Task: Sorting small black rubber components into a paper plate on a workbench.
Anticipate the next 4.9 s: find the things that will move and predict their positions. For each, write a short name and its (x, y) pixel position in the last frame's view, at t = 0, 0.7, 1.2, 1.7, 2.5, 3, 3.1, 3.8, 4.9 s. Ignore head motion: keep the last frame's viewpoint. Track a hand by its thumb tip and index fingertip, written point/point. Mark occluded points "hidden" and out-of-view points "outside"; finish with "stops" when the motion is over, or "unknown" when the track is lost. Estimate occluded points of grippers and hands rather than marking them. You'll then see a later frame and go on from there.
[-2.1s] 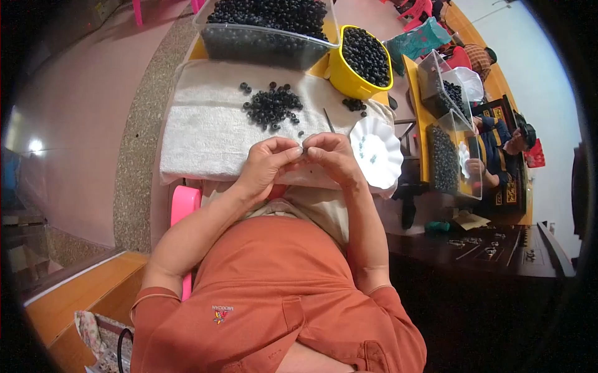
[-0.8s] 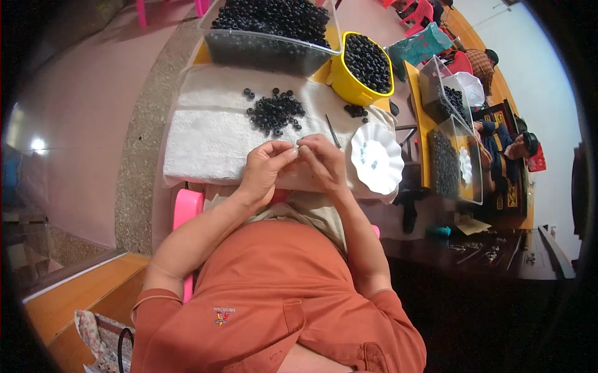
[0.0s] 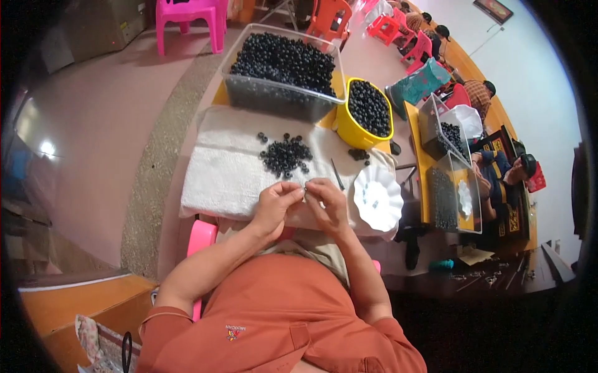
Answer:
right hand: (308, 198)/(309, 185) (308, 198)/(309, 182) (307, 197)/(311, 183) (306, 199)/(311, 187) (307, 199)/(311, 187) (311, 203)/(312, 193) (312, 204)/(312, 195) stops

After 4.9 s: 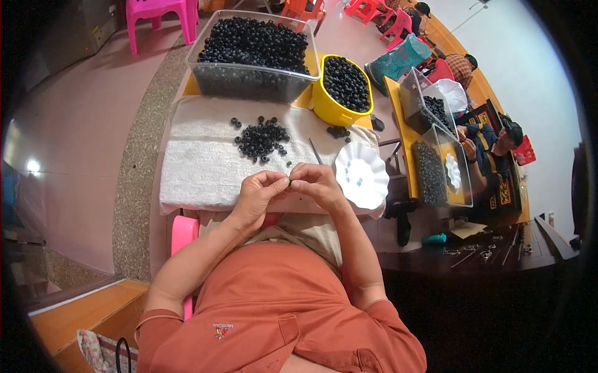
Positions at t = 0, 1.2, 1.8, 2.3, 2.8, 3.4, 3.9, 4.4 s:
small black rubber ring: (290, 182) (284, 178) (307, 159) (352, 83) hidden hidden hidden hidden
right hand: (292, 185)/(292, 182) (285, 182)/(289, 170) (311, 162)/(311, 149) (354, 86)/(356, 78) (355, 114)/(355, 110) (288, 158)/(288, 151) (290, 158)/(288, 153) (270, 168)/(272, 161)

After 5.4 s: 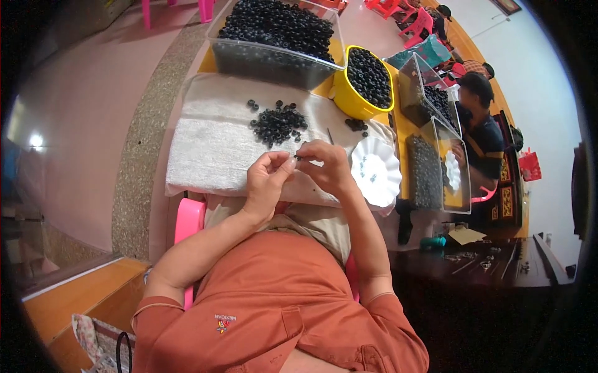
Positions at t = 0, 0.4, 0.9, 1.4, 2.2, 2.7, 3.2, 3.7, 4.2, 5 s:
small black rubber ring: (297, 157) (297, 160) (297, 165) (296, 162) (294, 154) (300, 163) (305, 169) (308, 173) (309, 175) (318, 185)
left hand: (291, 161)/(290, 157) (293, 165)/(293, 162) (292, 162)/(293, 161) (292, 162)/(295, 156) (287, 152)/(289, 147) (294, 162)/(296, 156) (300, 170)/(301, 164) (302, 173)/(303, 167) (304, 175)/(305, 170) (312, 179)/(316, 178)
right hand: (299, 163)/(301, 154) (300, 170)/(298, 159) (306, 160)/(303, 156) (306, 146)/(304, 138) (374, 178)/(376, 173) (367, 177)/(366, 172) (368, 178)/(366, 175) (370, 176)/(367, 169) (372, 174)/(371, 174) (369, 178)/(373, 175)

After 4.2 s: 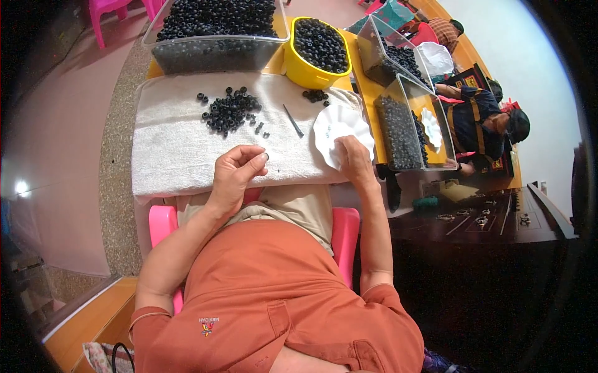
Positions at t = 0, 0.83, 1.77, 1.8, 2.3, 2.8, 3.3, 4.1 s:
small black rubber ring: (266, 157) (277, 165) hidden hidden hidden hidden hidden hidden
left hand: (262, 158)/(263, 152) (273, 160)/(277, 158) (329, 155)/(328, 162) (329, 155)/(329, 163) (330, 158)/(328, 164) (330, 157)/(328, 162) (331, 156)/(330, 161) (334, 155)/(333, 157)
right hand: (339, 144)/(339, 143) (337, 148)/(341, 144) (333, 157)/(335, 153) (333, 158)/(335, 153) (333, 164)/(335, 157) (334, 163)/(335, 156) (335, 161)/(334, 157) (336, 156)/(332, 152)

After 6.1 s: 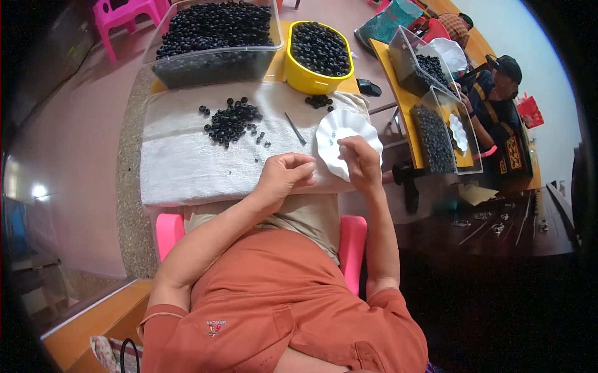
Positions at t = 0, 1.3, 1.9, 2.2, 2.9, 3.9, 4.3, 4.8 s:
left hand: (312, 164)/(314, 163) (290, 167)/(293, 162) (293, 172)/(294, 168) (289, 166)/(290, 164) (267, 164)/(267, 161) stops
right hand: (343, 148)/(339, 143) (303, 167)/(301, 163) (303, 166)/(298, 168) (298, 173)/(294, 165) (275, 141)/(273, 135) (268, 133)/(264, 127) (272, 137)/(270, 132) (279, 139)/(275, 135)

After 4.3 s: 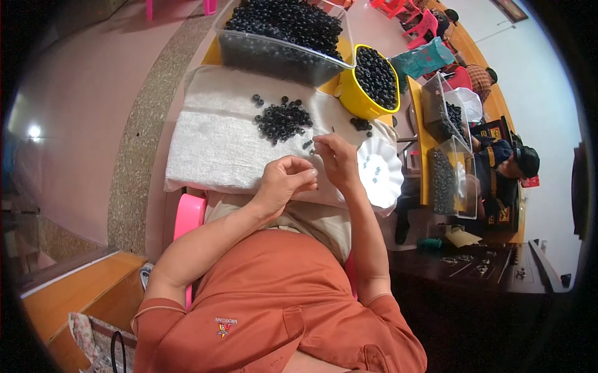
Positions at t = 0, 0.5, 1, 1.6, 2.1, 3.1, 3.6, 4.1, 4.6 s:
small dark rubber cap: (313, 140) (320, 144) (321, 145) (316, 155) (318, 162) (315, 167) (313, 164) (309, 158) (309, 159)
left hand: (313, 172)/(310, 167) (312, 171)/(310, 167) (311, 170)/(309, 167) (311, 170)/(309, 167) (310, 170)/(309, 166) (311, 172)/(309, 167) (309, 168)/(307, 164) (305, 162)/(302, 157) (305, 163)/(302, 157)
right hand: (318, 146)/(318, 140) (324, 149)/(321, 145) (325, 150)/(320, 146) (318, 161)/(319, 158) (320, 166)/(321, 159) (319, 171)/(316, 168) (317, 169)/(314, 162) (307, 172)/(312, 154) (308, 168)/(312, 156)

